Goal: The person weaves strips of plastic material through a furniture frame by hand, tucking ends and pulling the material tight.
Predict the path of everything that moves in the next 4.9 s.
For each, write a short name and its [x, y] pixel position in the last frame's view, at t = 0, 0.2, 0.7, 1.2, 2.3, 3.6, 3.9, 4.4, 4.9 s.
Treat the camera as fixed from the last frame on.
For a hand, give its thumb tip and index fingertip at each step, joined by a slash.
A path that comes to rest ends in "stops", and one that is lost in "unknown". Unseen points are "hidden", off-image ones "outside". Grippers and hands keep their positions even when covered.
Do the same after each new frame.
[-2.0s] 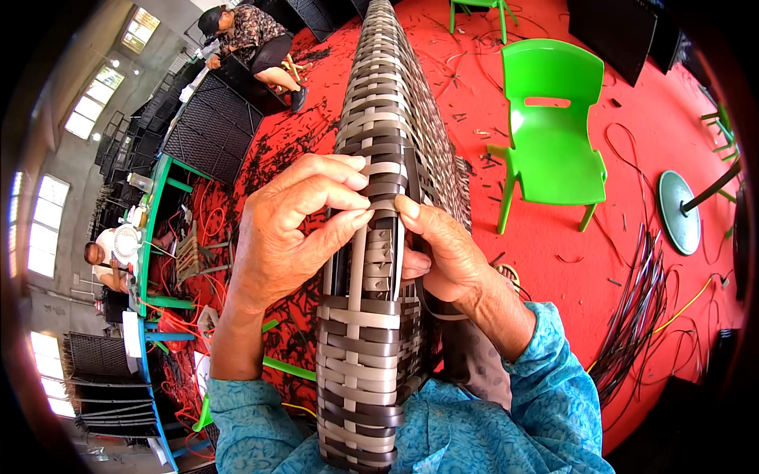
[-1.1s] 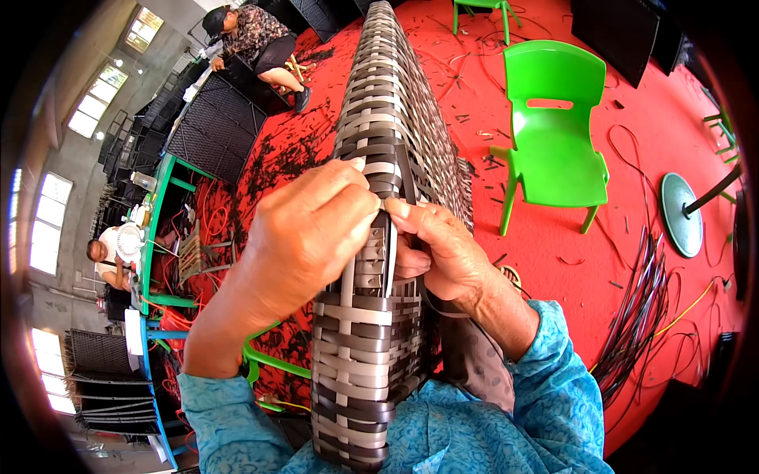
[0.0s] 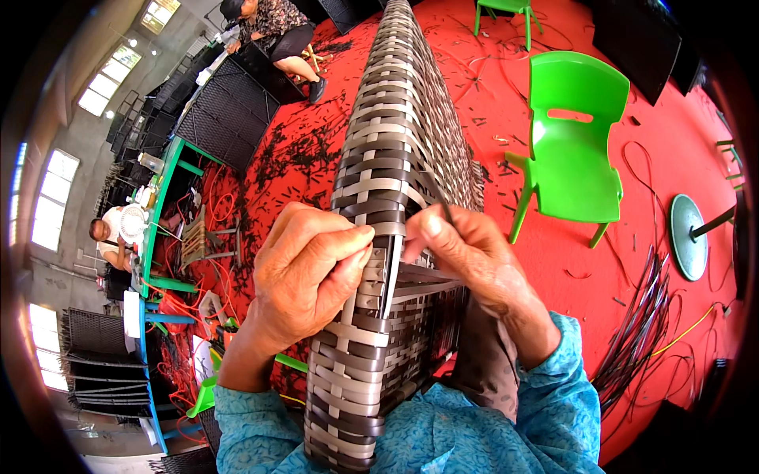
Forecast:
woven brown and grey furniture panel: [385, 237] [383, 232] [383, 217] [365, 221] [372, 221] stops
long grey plastic weaving strip: [436, 277] [469, 299] [456, 269] hidden hidden hidden hidden hidden hidden
left hand: [360, 240]/[365, 227] [358, 244]/[363, 229] [342, 253]/[344, 233] [340, 253]/[338, 229] [318, 248]/[328, 237] [344, 259]/[360, 233] [345, 250]/[358, 237] [343, 256]/[356, 237] [346, 257]/[361, 241]
right hand: [431, 212]/[414, 238] [419, 191]/[402, 236] [391, 216]/[383, 256] [386, 224]/[372, 239] [392, 227]/[375, 223] [401, 226]/[388, 247] [409, 225]/[405, 255] [398, 225]/[401, 252] [410, 210]/[404, 257]

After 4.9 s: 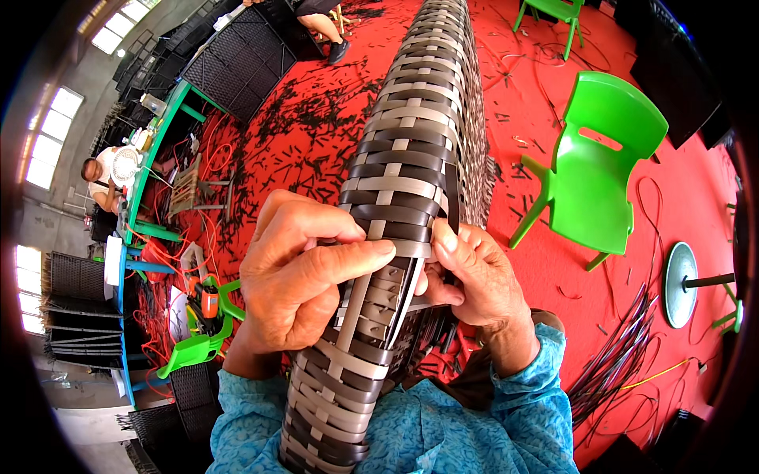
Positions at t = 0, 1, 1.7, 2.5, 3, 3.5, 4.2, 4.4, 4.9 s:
woven brown and grey furniture panel: [401, 225] [394, 230] [403, 285] stops
long grey plastic weaving strip: hidden hidden [454, 309] [287, 460] [208, 284] [312, 238] [354, 255] [376, 266] [379, 255]
left hand: [361, 271]/[379, 250] [346, 266]/[373, 240] [367, 323]/[390, 289] [221, 459]/[246, 464] [73, 186]/[84, 168] [279, 239]/[294, 239] [333, 248]/[331, 262] [366, 248]/[342, 260] [371, 237]/[340, 251]
right hand: [445, 221]/[425, 273] [441, 233]/[420, 265] [447, 348]/[443, 338] [343, 454]/[306, 447] outside outside/[414, 471] [455, 432]/[451, 423] [497, 367]/[493, 351] [475, 276]/[473, 252]

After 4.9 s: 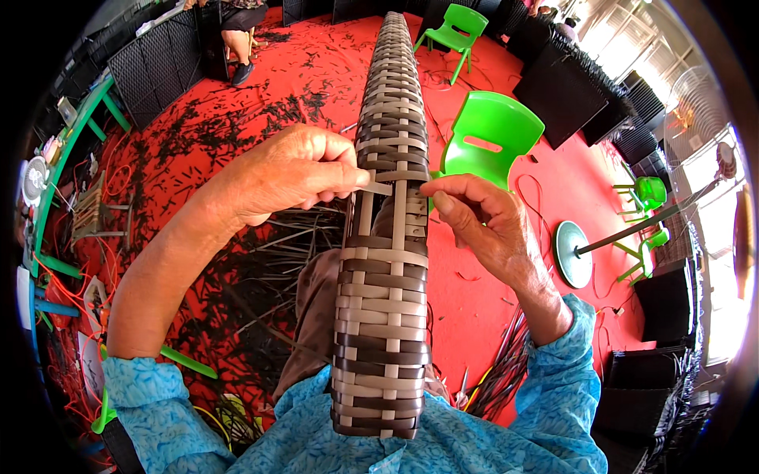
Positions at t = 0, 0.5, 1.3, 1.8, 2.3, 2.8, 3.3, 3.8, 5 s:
long grey plastic weaving strip: [376, 187] [387, 184] [388, 191] [380, 192] [383, 192] [394, 182] [387, 196] [414, 177] [390, 192]
left hand: [372, 174]/[341, 191] [383, 187]/[361, 192] [378, 196]/[375, 184] [363, 196]/[361, 182] [363, 192]/[360, 184] [382, 190]/[378, 179] [375, 200]/[370, 187] [358, 188]/[359, 170] [367, 184]/[379, 171]
right hand: [439, 198]/[429, 190] [425, 196]/[420, 181] [423, 201]/[421, 185] [431, 198]/[430, 187] [420, 199]/[417, 180] [418, 200]/[416, 184] [410, 206]/[409, 202] [469, 167]/[469, 173] [407, 194]/[397, 191]

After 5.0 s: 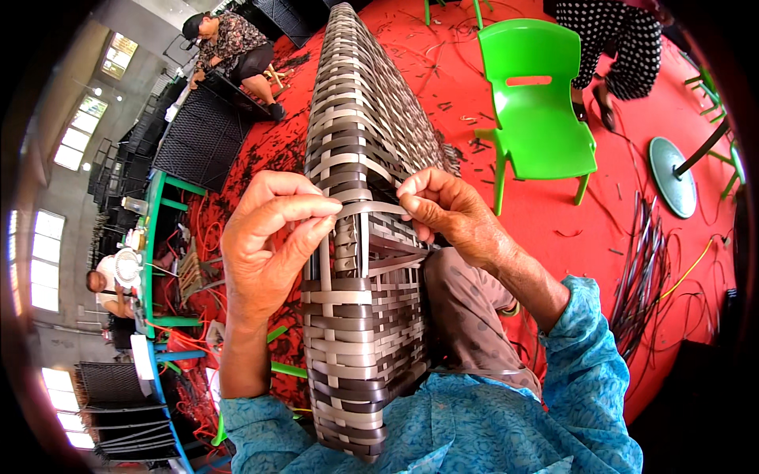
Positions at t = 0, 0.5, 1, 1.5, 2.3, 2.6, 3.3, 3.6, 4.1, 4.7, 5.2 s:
long grey plastic weaving strip: [374, 207] [359, 206] [361, 213] [356, 215] [361, 213] [363, 211] [362, 214] [360, 216] [361, 214] [358, 217] [355, 215]
right hand: [407, 196]/[401, 194] [381, 207]/[374, 203] [389, 226]/[385, 201] [374, 234]/[377, 216] [383, 221]/[382, 204] [390, 213]/[388, 199] [389, 220]/[384, 206] [389, 222]/[386, 206] [390, 221]/[387, 205] [376, 227]/[372, 214] [357, 239]/[362, 230]

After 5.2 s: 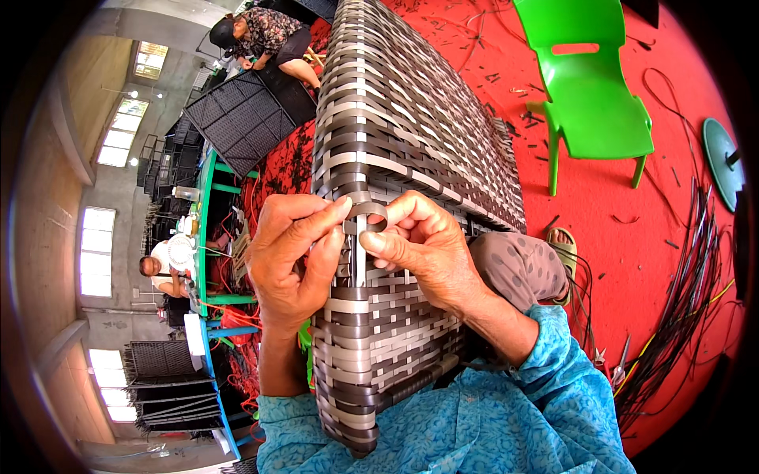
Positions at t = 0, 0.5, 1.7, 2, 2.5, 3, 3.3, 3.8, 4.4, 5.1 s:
woven brown and grey furniture panel: [389, 231] [390, 230] [397, 215] [394, 212] [387, 204] [385, 201] [382, 203] [381, 198] [373, 203] [375, 215]
long grey plastic weaving strip: [370, 210] [369, 210] [324, 221] [318, 220] [306, 222] [304, 239] [304, 244] [304, 243] [324, 247] [333, 250]
left hand: [340, 229]/[343, 195] [343, 217]/[340, 198] [264, 206]/[292, 207] [258, 208]/[288, 203] [335, 226]/[330, 208] [331, 230]/[325, 212] [330, 231]/[322, 202] [333, 230]/[320, 198] [359, 246]/[330, 217] [354, 254]/[325, 214]
right hand: [372, 236]/[382, 225] [397, 205]/[372, 215] [367, 208]/[351, 237] [362, 208]/[360, 240] [357, 217]/[358, 240] [347, 227]/[341, 238] [348, 225]/[342, 237] [357, 240]/[349, 238] [362, 203]/[358, 232] [377, 226]/[376, 212]

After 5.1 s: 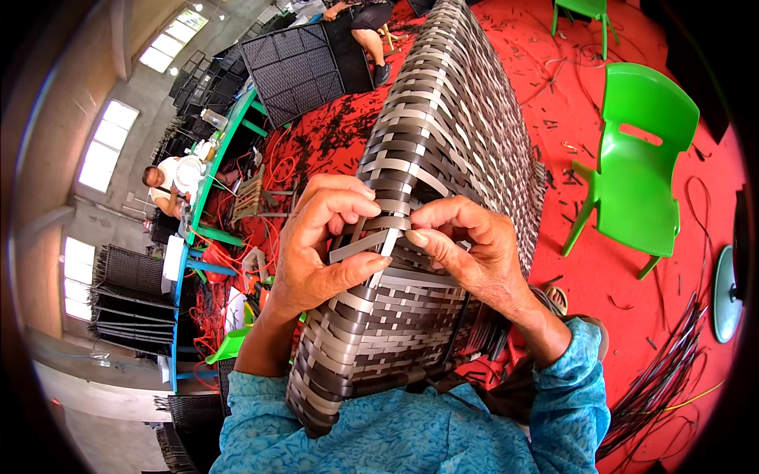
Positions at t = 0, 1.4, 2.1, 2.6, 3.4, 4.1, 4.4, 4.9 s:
woven brown and grey furniture panel: [415, 225] [397, 226] [403, 230] [405, 235] [407, 241] stops
long grey plastic weaving strip: [362, 243] [412, 228] [424, 225] [429, 211] [360, 222] [172, 218] [453, 341] [381, 434]
left hand: [383, 257]/[369, 206] [408, 298]/[372, 191] [400, 290]/[382, 220] [358, 229]/[371, 209] [288, 230]/[285, 220] [184, 225]/[185, 229] [378, 352]/[361, 323] [265, 451]/[291, 409]
right hand: [414, 237]/[417, 222] [436, 244]/[446, 218] [447, 235]/[459, 210] [511, 208]/[503, 188] [446, 231]/[446, 216] [445, 208]/[435, 175] [381, 365]/[359, 331] [583, 336]/[553, 356]

